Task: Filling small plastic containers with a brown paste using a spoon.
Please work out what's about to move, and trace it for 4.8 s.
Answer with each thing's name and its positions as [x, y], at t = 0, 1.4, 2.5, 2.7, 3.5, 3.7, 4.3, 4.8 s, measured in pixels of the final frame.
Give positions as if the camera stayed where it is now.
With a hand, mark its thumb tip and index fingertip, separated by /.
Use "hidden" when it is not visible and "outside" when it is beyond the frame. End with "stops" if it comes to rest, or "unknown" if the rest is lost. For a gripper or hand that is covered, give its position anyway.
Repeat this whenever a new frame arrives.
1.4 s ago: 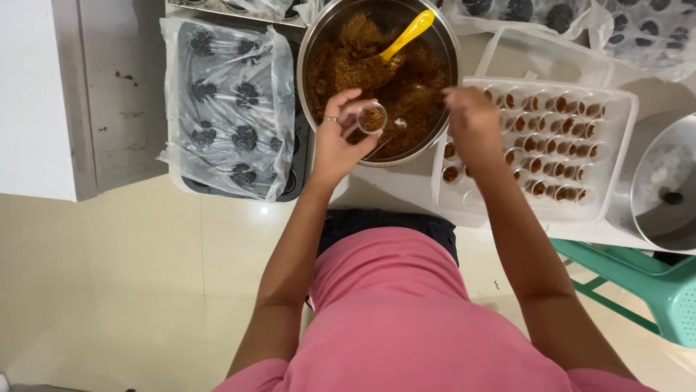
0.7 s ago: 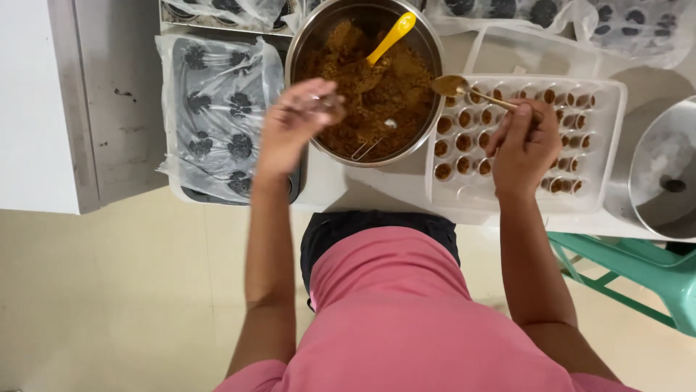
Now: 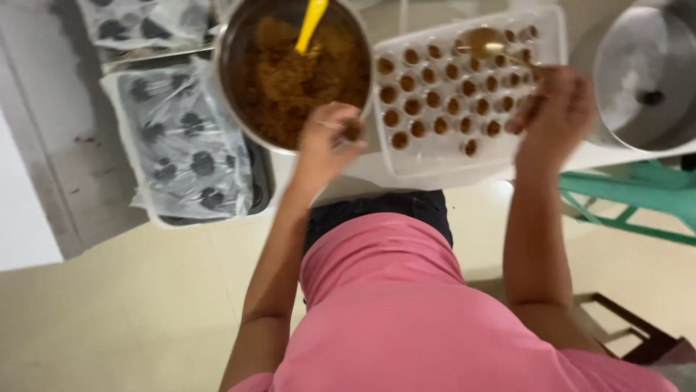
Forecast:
small gold metal spoon: [511, 57] [689, 100] hidden hidden [371, 105] stops
small clear plastic cup: [349, 131] [470, 155] stops
small clear plastic cup: hidden hidden [295, 171] [291, 162] [342, 125] stops
left hand: [362, 143]/[356, 114] [430, 170]/[445, 149] [308, 179]/[290, 161] [305, 171]/[287, 151] [355, 131]/[339, 112] [354, 132]/[336, 112] stops
right hand: [567, 73]/[548, 77] outside [353, 76]/[354, 76] [361, 73]/[361, 77] [388, 92]/[385, 98] [396, 90]/[393, 97] [388, 94]/[384, 98] [395, 86]/[392, 95]

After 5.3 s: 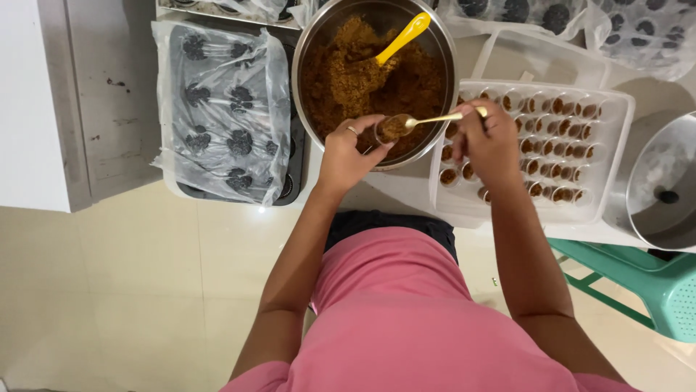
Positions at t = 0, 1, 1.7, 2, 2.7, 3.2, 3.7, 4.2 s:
small gold metal spoon: [424, 121] [410, 134] [423, 108] [425, 102] [425, 102] [425, 102] hidden hidden
small clear plastic cup: [381, 134] [375, 138] [365, 137] [397, 162] [473, 189] [481, 189] [493, 196] [506, 203]
left hand: [388, 145]/[380, 117] [383, 149]/[374, 125] [373, 147]/[364, 123] [394, 174]/[395, 143] [462, 204]/[480, 177] [462, 189]/[482, 181] [478, 192]/[485, 190] [516, 174]/[536, 167]
right hand: [463, 112]/[455, 118] [436, 132]/[430, 134] [446, 109]/[447, 105] [520, 123]/[517, 115] [585, 207]/[593, 199] [635, 197]/[637, 193] [638, 187]/[643, 183] [590, 118]/[591, 111]

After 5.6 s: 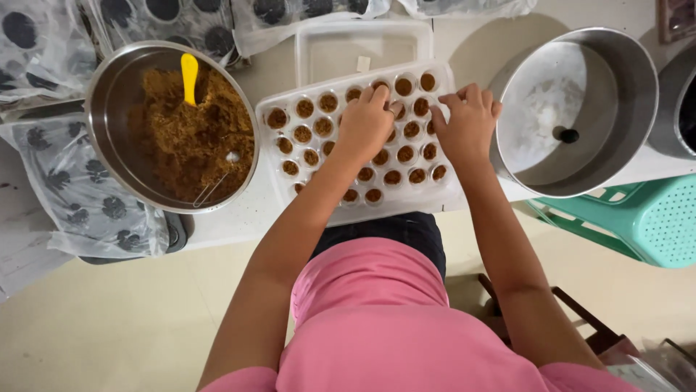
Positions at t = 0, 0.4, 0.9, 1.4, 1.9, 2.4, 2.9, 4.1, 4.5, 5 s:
small clear plastic cup: [421, 107] [424, 109] [430, 104] [461, 116] [460, 117] [445, 129] [424, 185] [337, 266] [341, 249] [334, 264]
small clear plastic cup: [397, 110] [397, 110] [397, 110] [398, 106] [398, 103] [401, 159] [375, 191] hidden hidden hidden
left hand: [390, 112]/[383, 102] [387, 100]/[379, 98] [391, 124]/[395, 94] [395, 114]/[385, 104] [390, 108]/[387, 94] [392, 156]/[382, 164] [373, 164]/[372, 169] [339, 181]/[361, 185] stops
right hand: [434, 109]/[441, 102] [434, 110]/[442, 112] [447, 106]/[454, 108] [471, 121]/[478, 125] [470, 122]/[477, 125] [459, 132]/[461, 135] [453, 170]/[449, 176] [370, 222]/[378, 220] [376, 211]/[381, 208] [372, 218]/[379, 214]

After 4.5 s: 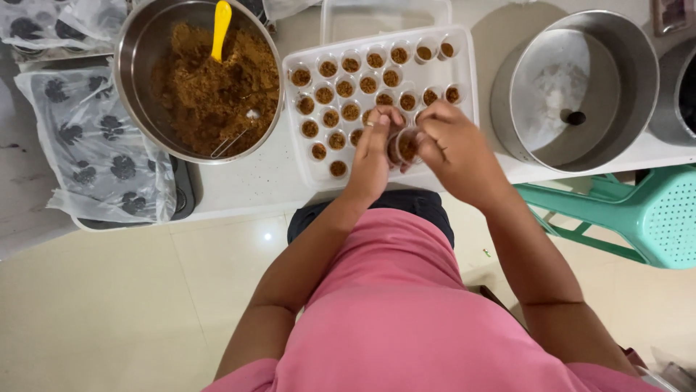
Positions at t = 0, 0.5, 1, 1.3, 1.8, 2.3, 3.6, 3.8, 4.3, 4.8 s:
small clear plastic cup: [408, 145] [407, 149] [405, 143] [407, 147] [412, 150] [428, 261] [427, 178] [427, 164] hidden hidden
small clear plastic cup: hidden hidden [389, 148] [392, 150] [395, 148] [382, 195] [422, 168] [415, 167] [422, 177] [431, 155]
left hand: [382, 116]/[399, 124] [386, 116]/[402, 120] [371, 114]/[385, 122] [380, 115]/[395, 123] [376, 118]/[390, 114] [391, 226]/[395, 169] [424, 209]/[434, 151] [412, 202]/[422, 139] [420, 208]/[443, 169] [435, 182]/[456, 127]
right hand: [421, 143]/[427, 140] [420, 145]/[428, 141] [420, 141]/[426, 138] [423, 143]/[430, 143] [436, 146]/[436, 141] [439, 248]/[442, 263] [454, 135]/[414, 150] [456, 127]/[418, 147] [450, 138]/[415, 156] [418, 157]/[430, 114]

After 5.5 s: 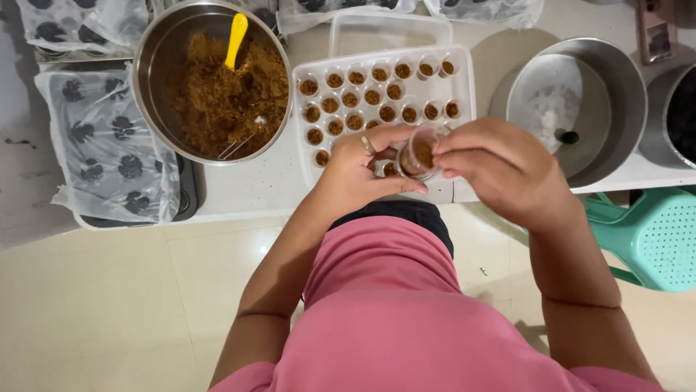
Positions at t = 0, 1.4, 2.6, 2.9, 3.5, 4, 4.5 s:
small clear plastic cup: [422, 150] [441, 147] [439, 151] [442, 146] [435, 150] [436, 165] [452, 150]
small clear plastic cup: [410, 163] [420, 152] [423, 159] [428, 150] [420, 156] [421, 170] [423, 162]
left hand: [423, 193]/[426, 130] [414, 166]/[435, 129] [419, 174]/[445, 132] [425, 169]/[444, 128] [411, 172]/[443, 132] [415, 171]/[441, 134] [416, 187]/[423, 135]
right hand: [441, 165]/[446, 157] [462, 151]/[456, 157] [458, 153]/[455, 158] [447, 161]/[449, 161] [446, 161]/[453, 167] [455, 156]/[451, 172] [468, 152]/[477, 157]

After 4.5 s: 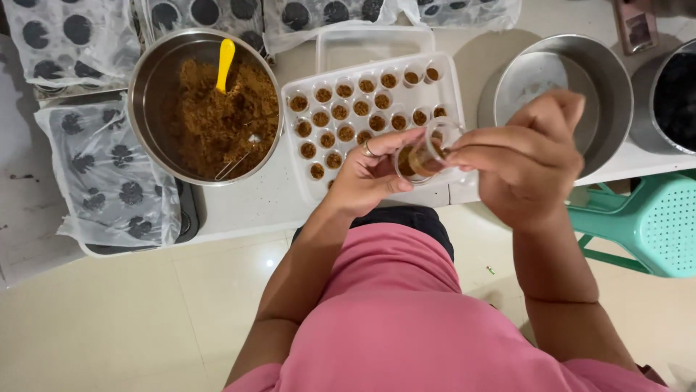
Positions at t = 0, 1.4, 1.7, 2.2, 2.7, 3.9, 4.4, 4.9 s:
small clear plastic cup: [434, 149] [508, 80] [470, 77] [454, 80] [450, 84] [439, 89] stops
small clear plastic cup: [411, 163] [392, 70] [422, 87] [424, 91] [418, 96] [415, 102] stops
left hand: [406, 188]/[410, 137] [407, 82]/[409, 34] [421, 106]/[435, 76] [419, 108]/[433, 74] [409, 110]/[428, 82] [409, 103]/[422, 95] [405, 113]/[412, 93] [394, 97]/[402, 87]
right hand: [450, 150]/[459, 154] [509, 92]/[521, 86] [455, 98]/[476, 67] [444, 103]/[454, 72] [440, 108]/[443, 77] [450, 123]/[451, 111] [446, 113]/[450, 95] [442, 102]/[443, 98]

